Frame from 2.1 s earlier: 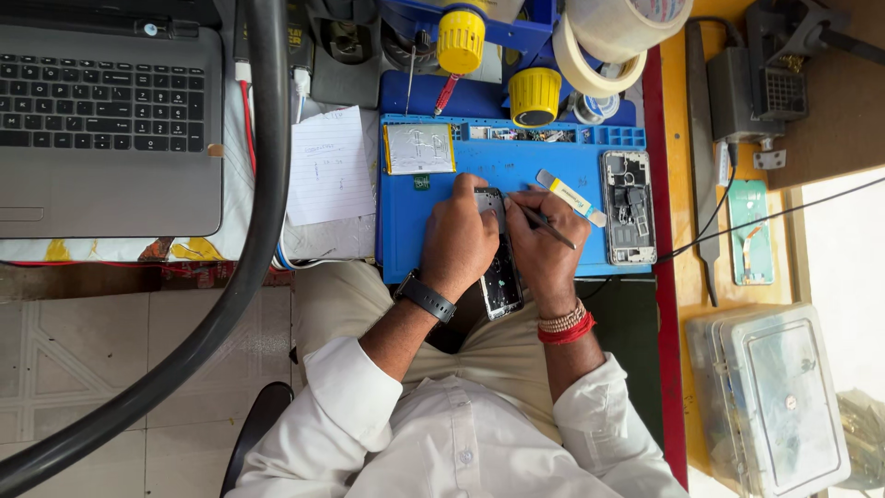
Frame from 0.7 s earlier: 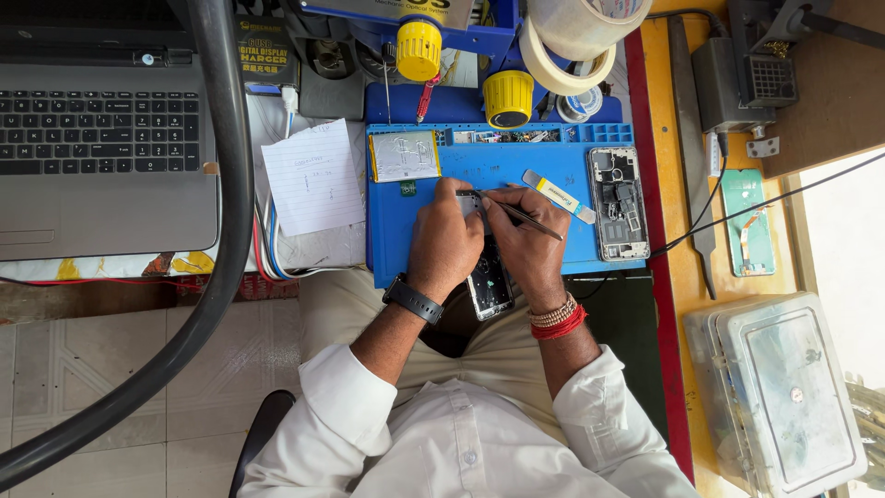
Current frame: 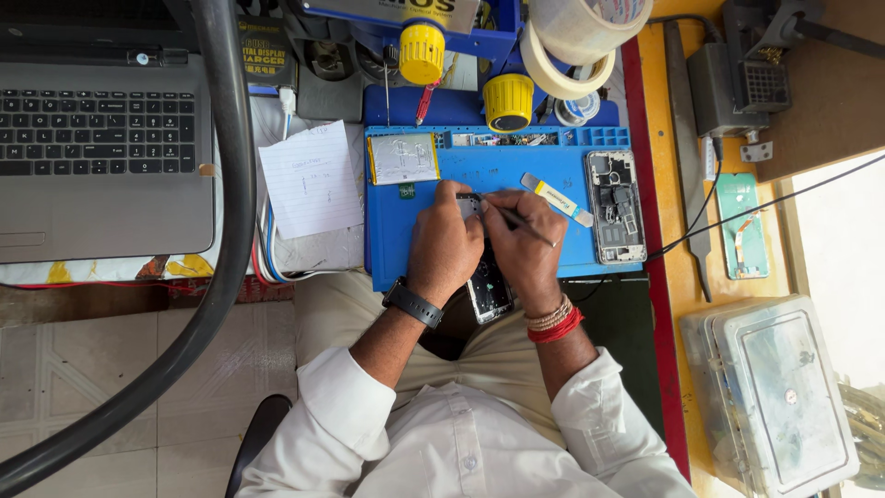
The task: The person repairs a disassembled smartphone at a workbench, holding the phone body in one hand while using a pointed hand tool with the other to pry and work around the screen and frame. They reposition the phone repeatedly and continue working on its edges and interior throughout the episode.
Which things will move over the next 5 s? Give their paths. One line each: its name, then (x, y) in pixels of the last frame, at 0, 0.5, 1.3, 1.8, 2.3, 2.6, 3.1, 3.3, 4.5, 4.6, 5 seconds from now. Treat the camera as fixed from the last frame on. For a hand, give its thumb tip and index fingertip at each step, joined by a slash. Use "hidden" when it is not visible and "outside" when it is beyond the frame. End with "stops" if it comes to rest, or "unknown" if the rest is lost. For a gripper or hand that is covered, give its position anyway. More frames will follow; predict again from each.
pointed metal tweezers: (521, 224) (518, 224) (531, 220) (534, 217) (551, 249) (551, 246) (541, 181) (533, 181) (535, 170) (532, 171) (546, 176)
right hand: (487, 204)/(496, 200) (484, 205)/(492, 201) (491, 203)/(496, 196) (498, 199)/(505, 196) (511, 235)/(516, 230) (510, 233)/(515, 229) (500, 186)/(501, 186) (492, 186)/(496, 188) (494, 178)/(503, 185) (495, 178)/(504, 185) (506, 183)/(510, 190)

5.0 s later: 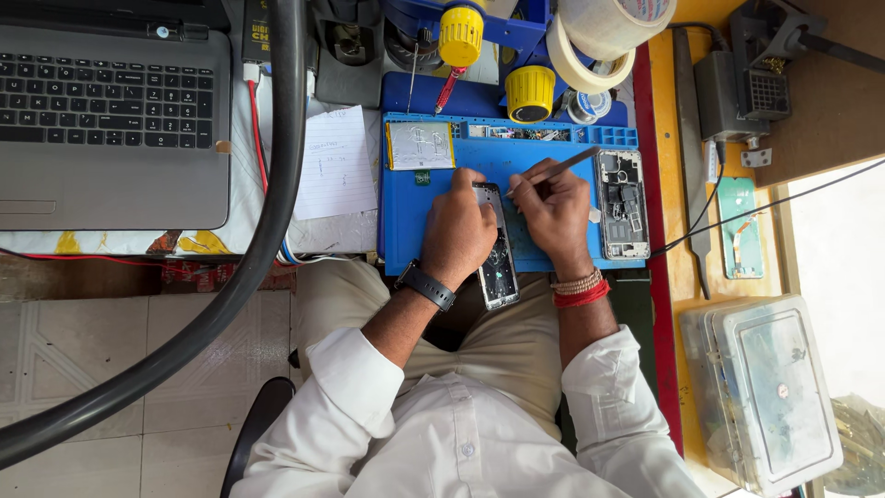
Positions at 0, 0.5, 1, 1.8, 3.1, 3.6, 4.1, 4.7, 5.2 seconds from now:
pointed metal tweezers: (556, 170) (555, 174) (545, 177) (546, 167) (541, 161) (538, 165) (540, 191) (546, 230) (548, 228)
right hand: (515, 176)/(519, 183) (511, 177)/(513, 182) (505, 180)/(507, 182) (506, 170)/(509, 176) (505, 168)/(508, 175) (501, 172)/(504, 179) (502, 197)/(508, 208) (506, 225)/(510, 227) (508, 227)/(508, 229)

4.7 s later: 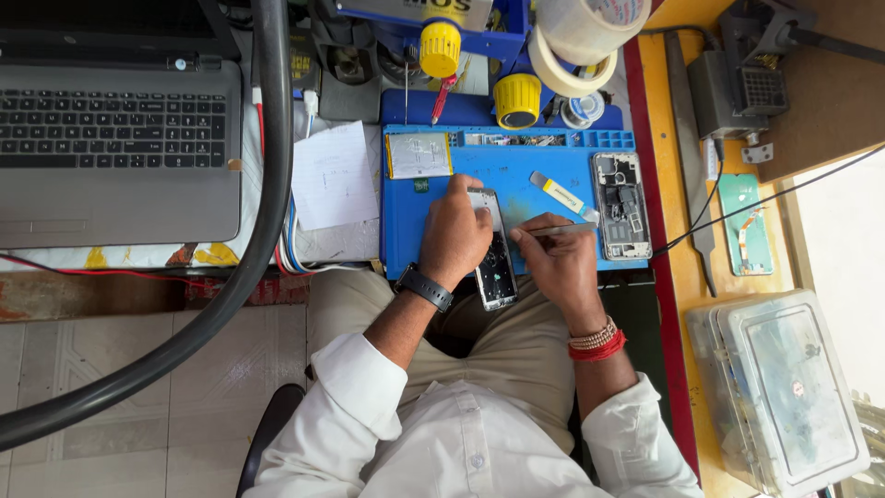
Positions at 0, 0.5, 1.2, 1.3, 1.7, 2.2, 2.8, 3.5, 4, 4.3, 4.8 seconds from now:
phone display frame, silver and black: (491, 249) (492, 252) (491, 252) (491, 252) (492, 252) (492, 252) (492, 251) (494, 244) (481, 219) (470, 243) (475, 268)
pointed metal tweezers: (555, 231) (557, 228) (535, 168) (540, 170) (533, 165) (531, 165) (534, 169) (552, 198) (532, 206) (571, 183) (540, 266)
left hand: (482, 208)/(475, 185) (485, 211)/(475, 189) (484, 213)/(475, 190) (485, 212)/(476, 188) (485, 211)/(476, 190) (485, 211)/(477, 189) (483, 210)/(476, 188) (504, 212)/(504, 177) (486, 202)/(484, 168) (462, 203)/(453, 173) (471, 226)/(463, 201)
right hand: (514, 227)/(518, 229) (516, 229)/(517, 232) (496, 176)/(503, 180) (503, 175)/(508, 181) (493, 175)/(498, 182) (496, 173)/(506, 183) (504, 181)/(516, 193) (521, 198)/(520, 204) (496, 196)/(510, 202) (549, 197)/(548, 195) (508, 248)/(517, 236)

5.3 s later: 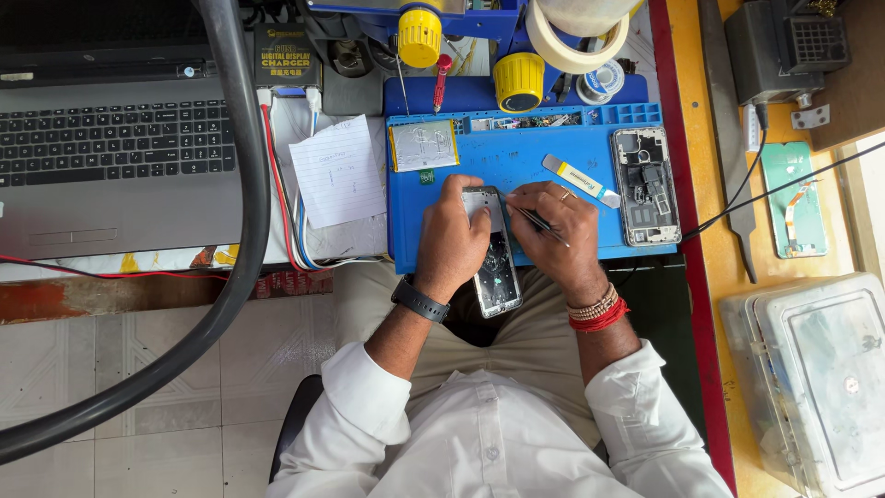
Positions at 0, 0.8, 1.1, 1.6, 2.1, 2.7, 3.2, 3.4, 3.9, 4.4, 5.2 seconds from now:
pointed metal tweezers: (539, 224) (555, 292) (545, 254) (551, 253) (585, 257) (535, 206) (535, 208) (535, 207) (539, 211) (538, 213) (519, 210)
right hand: (511, 208)/(515, 201) (529, 262)/(529, 265) (521, 230)/(520, 228) (524, 231)/(526, 231) (545, 244)/(549, 238) (506, 198)/(508, 192) (504, 200)/(508, 194) (506, 200)/(508, 194) (509, 200)/(516, 196) (505, 202)/(509, 197) (496, 204)/(501, 197)

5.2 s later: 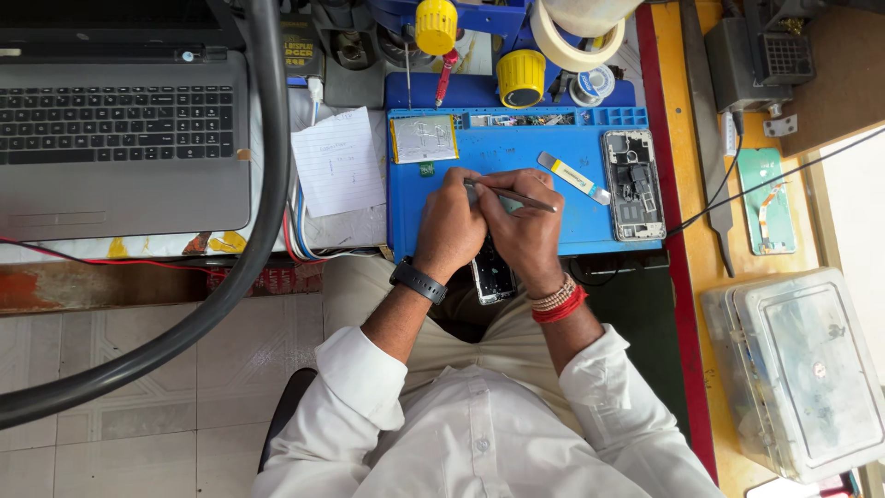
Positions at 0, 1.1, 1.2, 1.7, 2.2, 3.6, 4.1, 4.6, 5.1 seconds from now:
pointed metal tweezers: (513, 196) (512, 193) (533, 191) (533, 191) (552, 201) (566, 170) (529, 182) stops
right hand: (490, 190)/(495, 183) (487, 193)/(490, 184) (500, 186)/(504, 180) (498, 183)/(504, 180) (511, 189)/(516, 187) (531, 166)/(536, 171) (494, 182)/(501, 179) stops

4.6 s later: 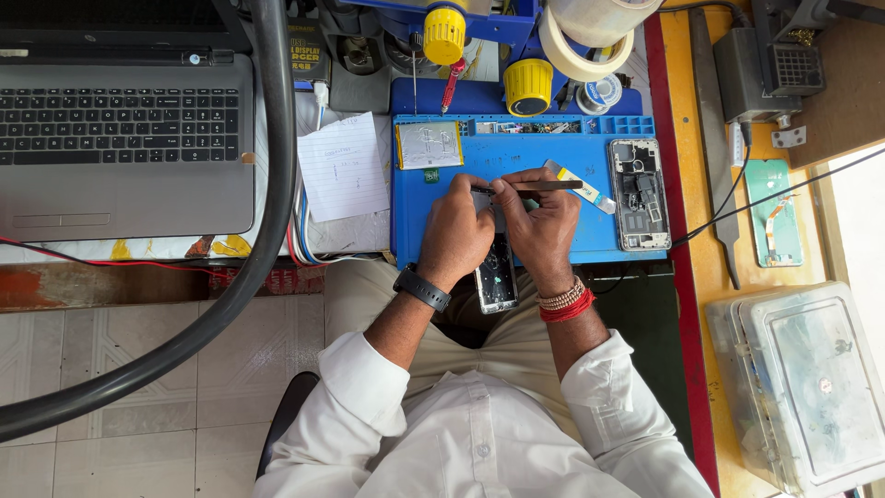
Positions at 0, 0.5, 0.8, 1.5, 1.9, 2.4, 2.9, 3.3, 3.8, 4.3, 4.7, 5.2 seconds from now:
phone display frame, silver and black: (492, 250) (493, 250) (494, 249) (493, 247) (504, 211) (487, 197) (454, 192) (473, 215) (479, 224) (485, 224) (496, 229) (492, 244)
pointed metal tweezers: (536, 187) (530, 186) (543, 186) (601, 211) (585, 162) (516, 232) (499, 273) (554, 209) (558, 226) (561, 237) (564, 225) (541, 213)
left hand: (488, 208)/(481, 187) (486, 208)/(482, 188) (490, 206)/(483, 183) (490, 203)/(484, 178) (519, 198)/(525, 163) (488, 180)/(486, 147) (452, 169)/(437, 138) (468, 189)/(456, 157) (476, 203)/(462, 173) (489, 213)/(463, 170) (487, 226)/(459, 175) (452, 242)/(446, 229)
right hand: (496, 184)/(504, 181) (502, 183)/(506, 182) (514, 182)/(522, 183) (569, 200)/(559, 208) (537, 161)/(539, 162) (525, 215)/(504, 165) (514, 250)/(491, 207) (504, 200)/(517, 202) (512, 216)/(517, 210) (517, 228)/(518, 222) (543, 212)/(543, 213) (528, 213)/(527, 208)

